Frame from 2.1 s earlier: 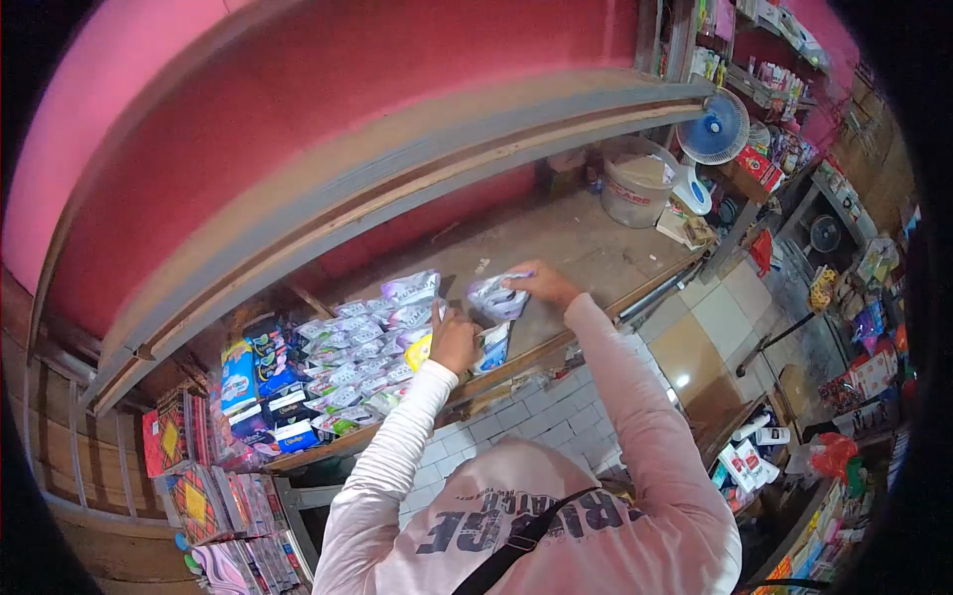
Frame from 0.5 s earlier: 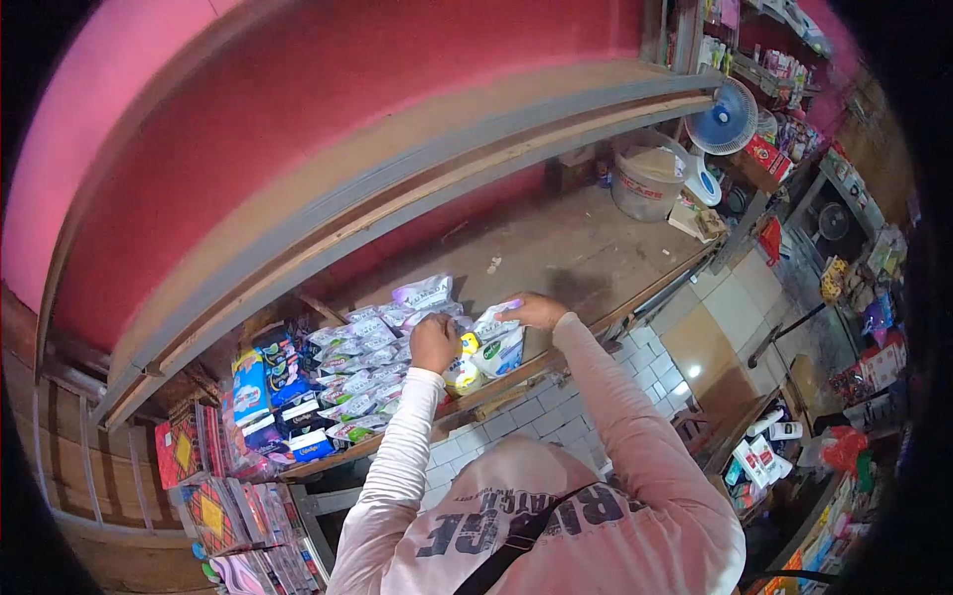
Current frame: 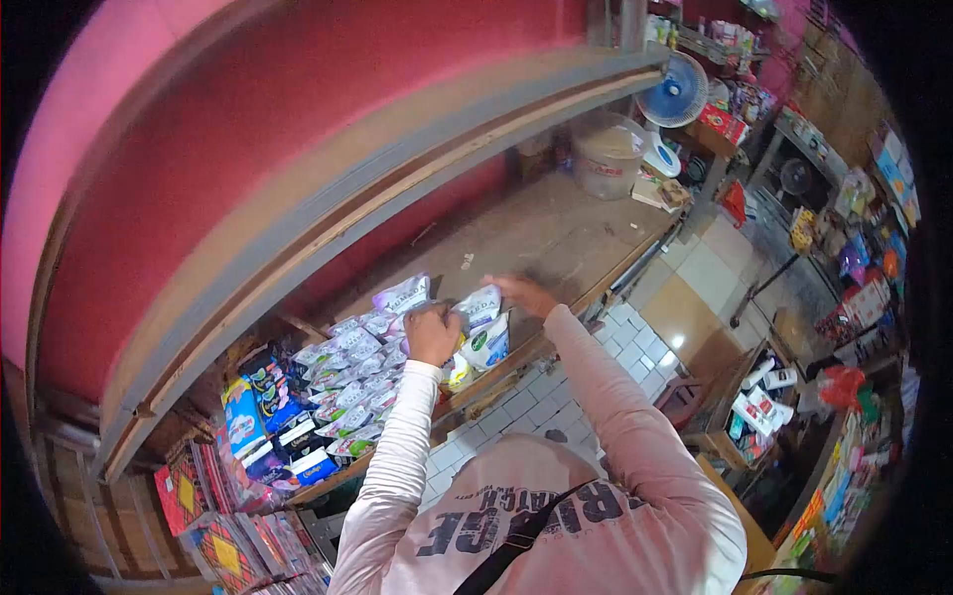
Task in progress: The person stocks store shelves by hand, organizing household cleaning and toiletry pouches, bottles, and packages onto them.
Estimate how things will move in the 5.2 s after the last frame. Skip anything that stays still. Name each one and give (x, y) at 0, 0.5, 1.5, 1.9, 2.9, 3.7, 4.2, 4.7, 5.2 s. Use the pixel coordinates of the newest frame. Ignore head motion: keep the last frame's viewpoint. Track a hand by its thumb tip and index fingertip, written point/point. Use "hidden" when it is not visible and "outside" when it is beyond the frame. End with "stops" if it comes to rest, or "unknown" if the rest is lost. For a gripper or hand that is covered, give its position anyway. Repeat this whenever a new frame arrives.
purple and white Yumeda pouch: hidden hidden (675, 517) (675, 517) (698, 559) (720, 515) (702, 486) (705, 484) (626, 485)
purple and white Yumeda pouch: hidden hidden hidden hidden (704, 526) (704, 526) (692, 520) (714, 555) (719, 548)
left hand: (454, 316)/(447, 309) (502, 338)/(500, 324) (588, 412)/(587, 403) (643, 469)/(642, 462) (705, 513)/(703, 512) (733, 498)/(719, 502) (710, 472)/(696, 474) (713, 471)/(702, 471) (639, 469)/(634, 478)
right hand: (491, 283)/(482, 284) (592, 396)/(587, 395) (662, 556)/(656, 559) (674, 533)/(658, 539) (689, 579)/(685, 574) (680, 528)/(673, 526) (675, 516)/(662, 523) (689, 561)/(686, 559) (693, 536)/(693, 522)

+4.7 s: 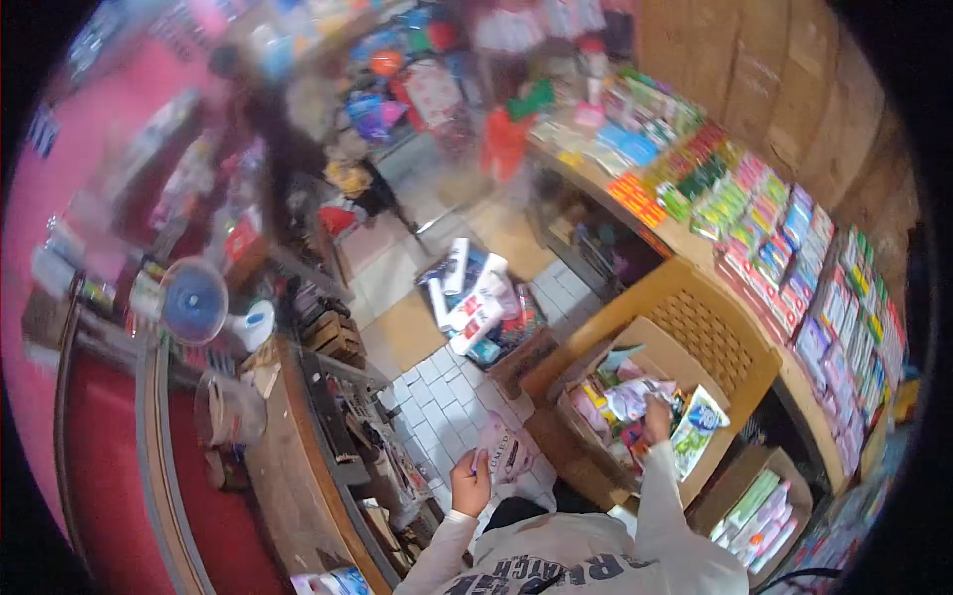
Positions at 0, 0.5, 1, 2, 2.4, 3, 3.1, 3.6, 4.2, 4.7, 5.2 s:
purple and white Yumeda pouch: (506, 451) (439, 585) outside outside outside outside outside outside outside outside (252, 580)
purple and white Yumeda pouch: (633, 397) outside outside outside outside outside outside outside stops
left hand: (483, 453)/(486, 459) (413, 579)/(434, 572) outside outside outside outside outside outside outside outside outside
right hand: (647, 395)/(644, 399) (496, 562)/(482, 556) outside outside (248, 583)/(251, 574) (286, 592)/(286, 586) (297, 587)/(298, 582) outside outside (266, 581)/(263, 572) (252, 559)/(251, 554)

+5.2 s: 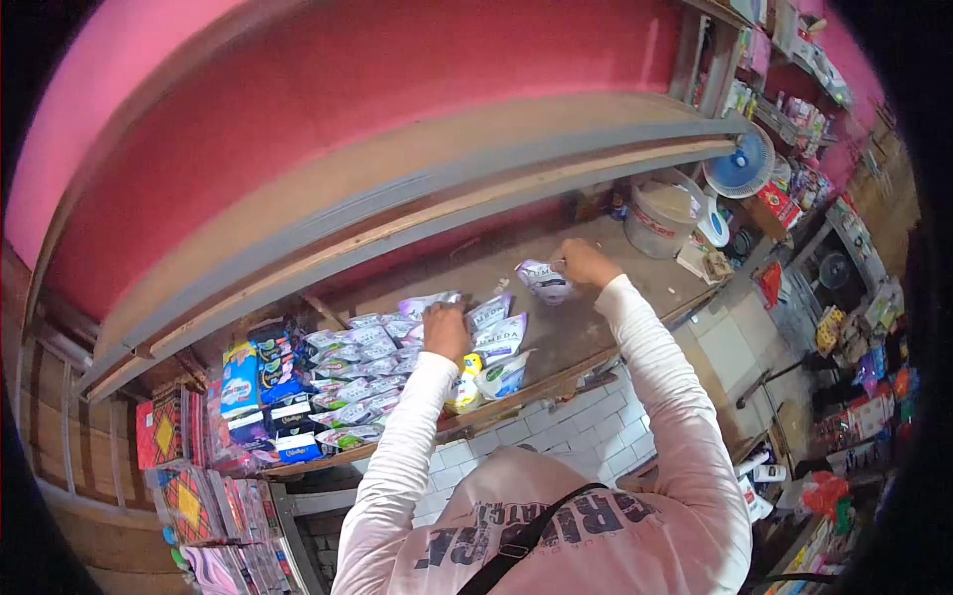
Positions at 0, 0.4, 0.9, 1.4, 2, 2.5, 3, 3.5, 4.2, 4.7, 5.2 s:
purple and white Yumeda pouch: (543, 281) (479, 299) (470, 302) (465, 295) (470, 295) (471, 293) (479, 288) stops
left hand: (465, 320)/(464, 305) (463, 322)/(462, 315) (455, 317)/(451, 310) (426, 296)/(421, 285) (413, 306)/(418, 301) (418, 309)/(419, 297) (425, 300)/(419, 286) (510, 430)/(518, 428) (467, 477)/(467, 468) (583, 499)/(583, 495) (559, 454)/(562, 453)
right hand: (553, 268)/(555, 264) (490, 291)/(489, 287) (477, 297)/(476, 292) (484, 286)/(485, 279) (487, 285)/(486, 280) (483, 284)/(481, 278) (510, 264)/(510, 264) (570, 433)/(568, 435) (561, 583)/(560, 581) outside outside

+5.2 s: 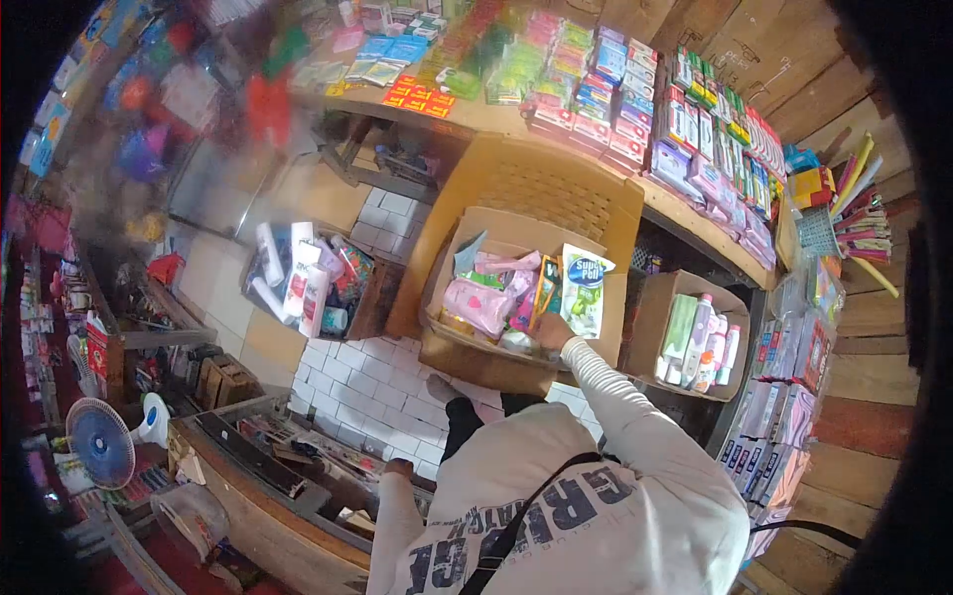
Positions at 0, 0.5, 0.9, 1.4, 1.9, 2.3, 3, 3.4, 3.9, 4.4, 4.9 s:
pink pouch with hearts: (506, 263) (498, 263) (501, 262) (475, 318) (431, 379) (415, 410) (448, 445) (446, 489) (467, 562) (474, 590) (461, 592)
pink pouch with hearts: (478, 305) (478, 305) (478, 305) (478, 305) (472, 299) (472, 300) (480, 286) (479, 277) (361, 571) outside outside
left hand: (408, 476)/(406, 468) (409, 411)/(407, 406) (451, 362)/(449, 352) (486, 348)/(467, 317) (419, 398)/(423, 404) (405, 427)/(411, 432) (439, 470)/(441, 465) (443, 522)/(436, 511) (476, 589)/(464, 582) outside outside
right hand: (528, 329)/(539, 331) (525, 261)/(526, 252) (512, 259)/(514, 257) (487, 315)/(480, 316) (486, 308)/(492, 308) (491, 303)/(497, 306) (494, 271)/(497, 265) (494, 246)/(494, 245) (330, 572)/(334, 552) outside outside

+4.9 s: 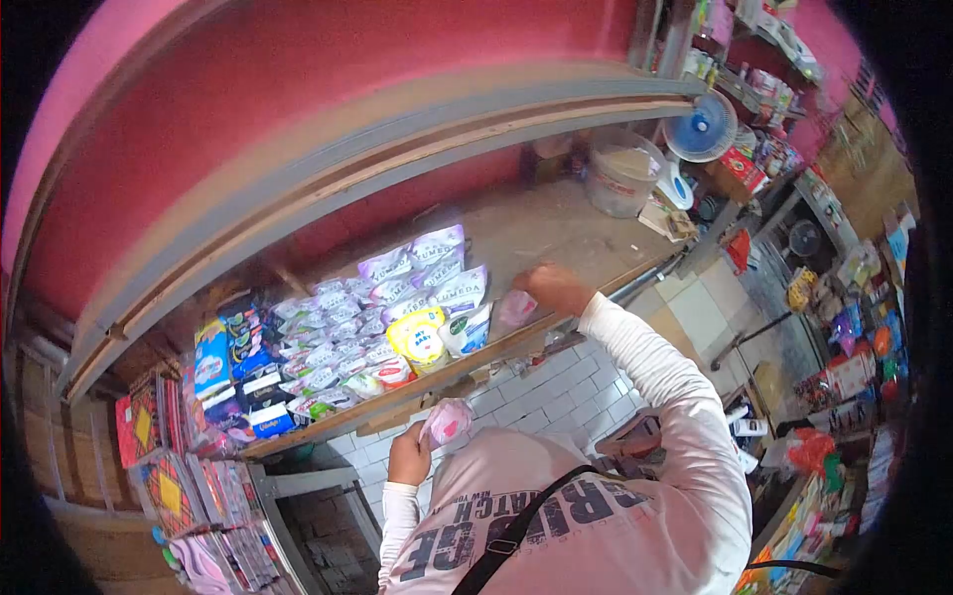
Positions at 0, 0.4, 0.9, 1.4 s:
pink pouch with hearts: (447, 424) (451, 425) (465, 409) (504, 374)
left hand: (427, 434)/(427, 426) (430, 438)/(431, 427) (444, 423)/(446, 411) (489, 367)/(486, 367)
right hand: (527, 291)/(522, 290) (507, 298)/(508, 297) (508, 299)/(505, 292) (537, 351)/(516, 329)

